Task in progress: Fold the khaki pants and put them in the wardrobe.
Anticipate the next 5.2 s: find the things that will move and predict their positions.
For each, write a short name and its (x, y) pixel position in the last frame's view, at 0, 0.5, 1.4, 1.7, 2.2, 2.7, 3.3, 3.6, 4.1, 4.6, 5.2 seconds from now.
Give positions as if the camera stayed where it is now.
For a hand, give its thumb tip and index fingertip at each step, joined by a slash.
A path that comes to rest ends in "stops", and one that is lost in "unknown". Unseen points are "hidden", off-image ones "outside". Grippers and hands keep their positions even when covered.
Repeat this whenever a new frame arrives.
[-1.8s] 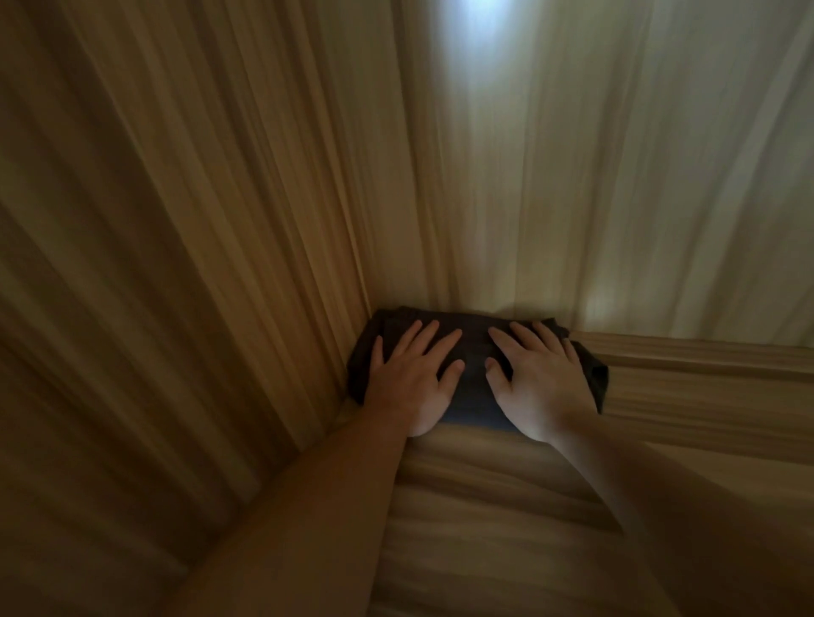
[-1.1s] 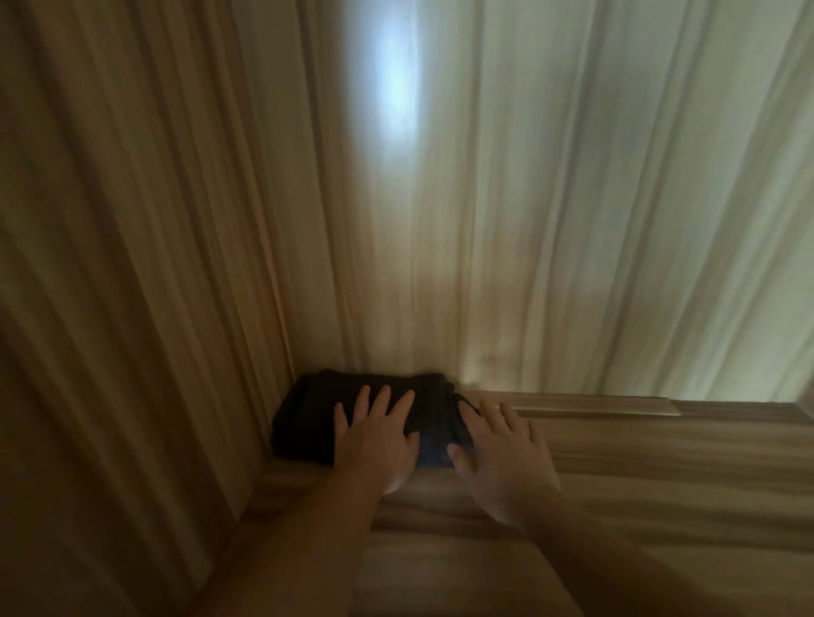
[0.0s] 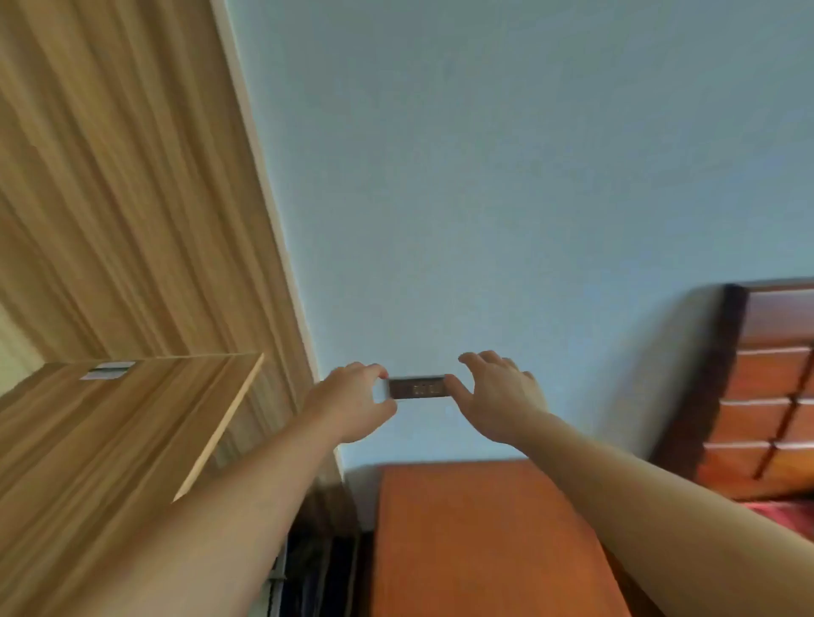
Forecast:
left hand: (394, 396)/(388, 372) outside unknown
right hand: (450, 371)/(460, 360) outside unknown

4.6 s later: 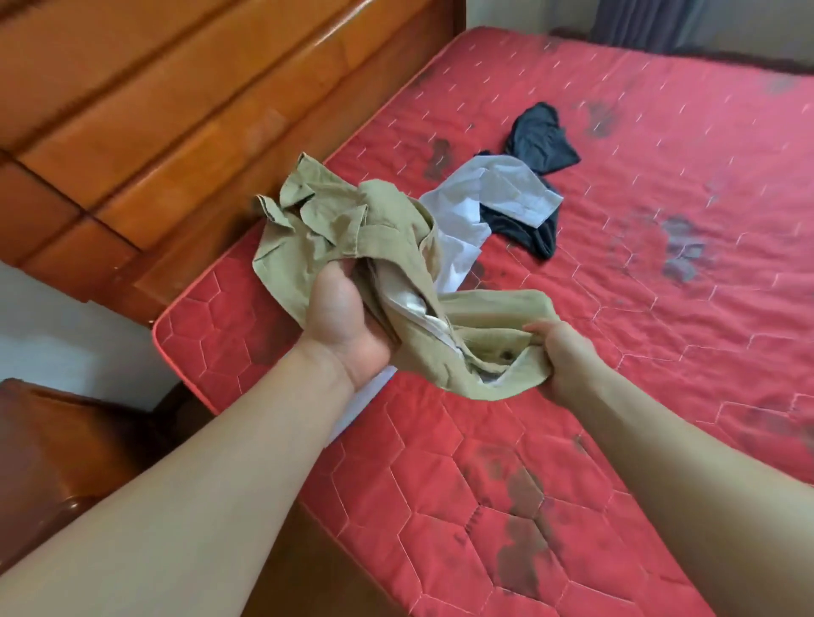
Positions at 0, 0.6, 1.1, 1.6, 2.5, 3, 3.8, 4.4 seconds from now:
khaki pants: (388, 254) (794, 55) hidden hidden hidden outside outside outside

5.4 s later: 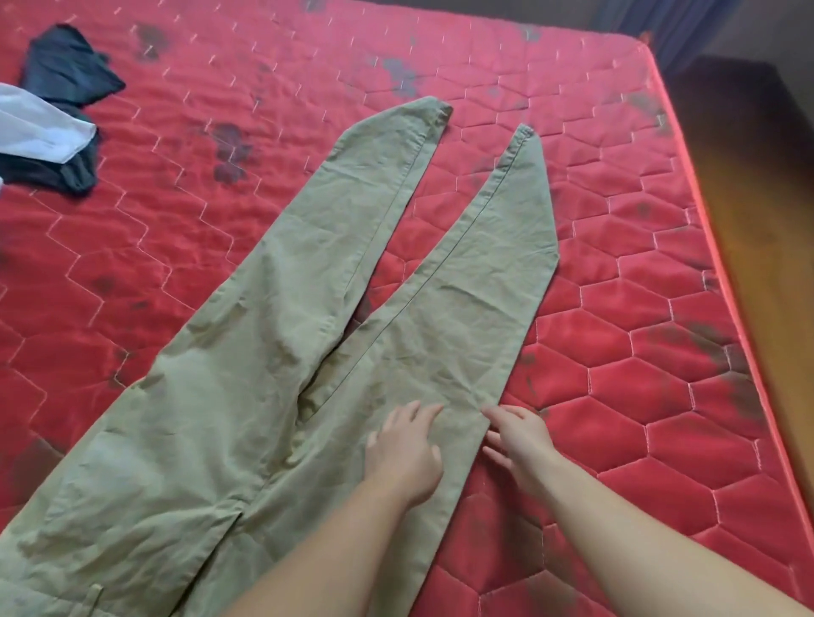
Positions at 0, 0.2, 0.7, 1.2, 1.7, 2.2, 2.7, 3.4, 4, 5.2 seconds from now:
khaki pants: (286, 445) (306, 411) (365, 308) (365, 293) (374, 279) (309, 369) (289, 397) (274, 450) (276, 431) (331, 328)
left hand: (432, 437)/(441, 392) (459, 376)/(457, 338) (522, 306)/(514, 277) (522, 309)/(514, 276) (530, 283)/(517, 268) (415, 298)/(407, 297) (338, 424)/(335, 421) (290, 529)/(285, 505) (330, 475)/(363, 446) (352, 225)/(355, 196)
right hand: (476, 408)/(482, 407) (496, 327)/(493, 329) (555, 195)/(542, 202) (554, 155)/(541, 172) (548, 166)/(550, 168) (494, 345)/(476, 333) (438, 471)/(428, 459) (403, 571)/(396, 552) (380, 499)/(398, 455) (380, 203)/(392, 197)

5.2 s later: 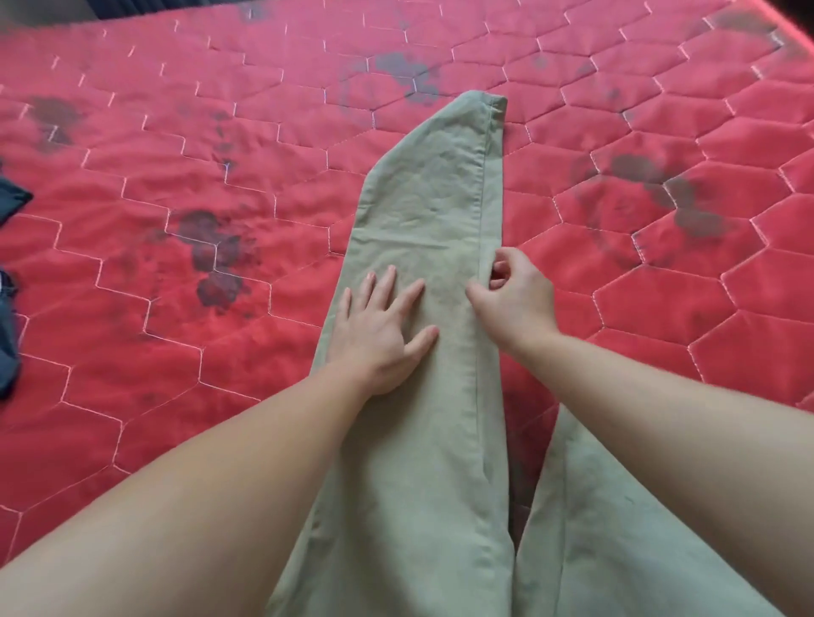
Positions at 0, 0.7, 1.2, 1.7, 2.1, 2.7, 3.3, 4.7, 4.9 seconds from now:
khaki pants: (490, 547) (486, 561) outside outside outside outside outside outside outside
left hand: (435, 324)/(422, 274) (336, 179)/(357, 234) (315, 419)/(329, 398) (278, 444)/(305, 480) outside/(310, 547) (334, 347)/(333, 361) (351, 285)/(348, 274) (599, 569)/(566, 483) (593, 497)/(568, 439)
right hand: (471, 280)/(483, 264) (447, 309)/(428, 292) (454, 343)/(443, 319) outside outside (502, 331)/(495, 364) (447, 292)/(438, 287) (660, 375)/(675, 342) (652, 343)/(668, 356)

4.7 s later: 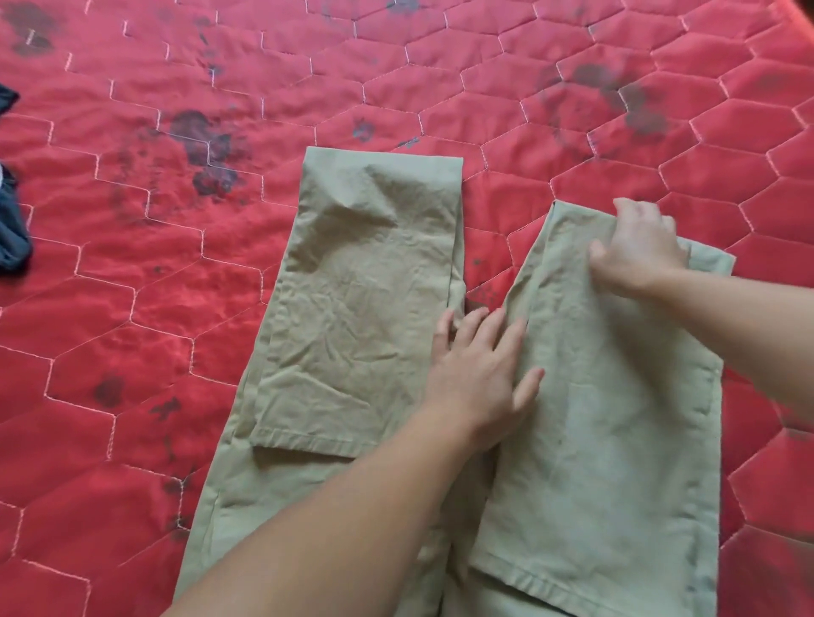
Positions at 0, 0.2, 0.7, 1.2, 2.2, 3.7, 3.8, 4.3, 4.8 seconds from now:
khaki pants: (471, 464) (479, 436) (494, 399) (472, 387) (461, 409) (461, 409) (461, 409) (468, 492) (480, 508)
left hand: (539, 367)/(518, 320) (539, 327)/(522, 291) (571, 220)/(560, 245) (580, 190)/(580, 198) (575, 251)/(574, 205) outside outside outside (276, 563)/(272, 573)
right hand: (599, 240)/(614, 216) (595, 216)/(609, 230) (727, 223)/(737, 268) (707, 220)/(692, 231) (634, 249)/(653, 212) outside outside outside outside

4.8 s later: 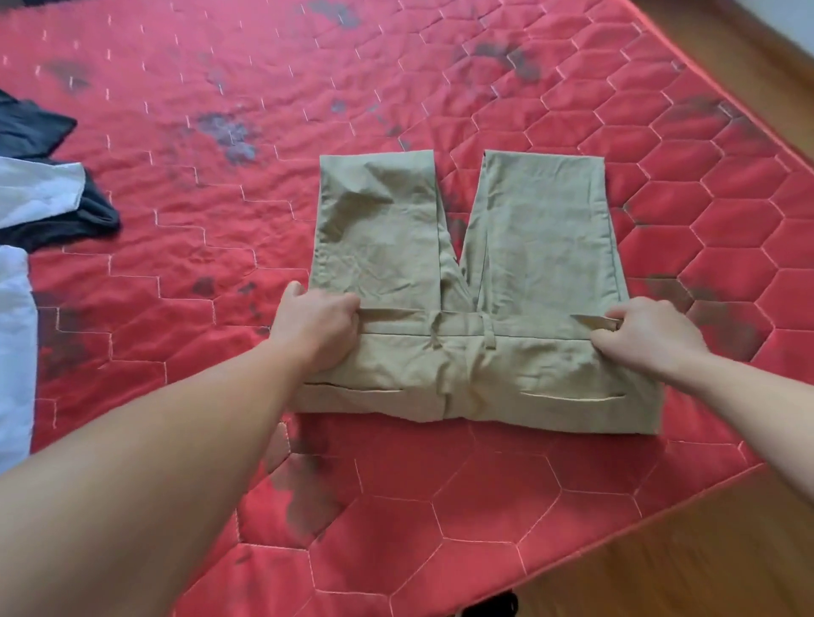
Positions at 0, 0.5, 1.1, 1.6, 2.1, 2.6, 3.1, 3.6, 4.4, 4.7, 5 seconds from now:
khaki pants: (464, 312) (462, 305) (467, 298) (467, 314) (467, 323) (465, 304) (462, 236) (461, 239) (477, 191) (464, 207) (466, 212)
left hand: (349, 302)/(347, 318) (431, 355)/(416, 311) (461, 403)/(458, 340) (373, 373)/(408, 355) (435, 430)/(470, 362) (396, 374)/(408, 364) (378, 198)/(385, 197) (441, 244)/(422, 214) (376, 170)/(386, 182) (414, 184)/(409, 169) (431, 201)/(416, 176)
right hand: (593, 332)/(610, 344) (567, 305)/(563, 288) (534, 437)/(532, 376) (611, 392)/(585, 384) (602, 446)/(587, 392) (625, 374)/(603, 367) (602, 201)/(601, 205) (486, 264)/(494, 236) (580, 154)/(572, 169) (513, 189)/(514, 174) (516, 214)/(526, 195)

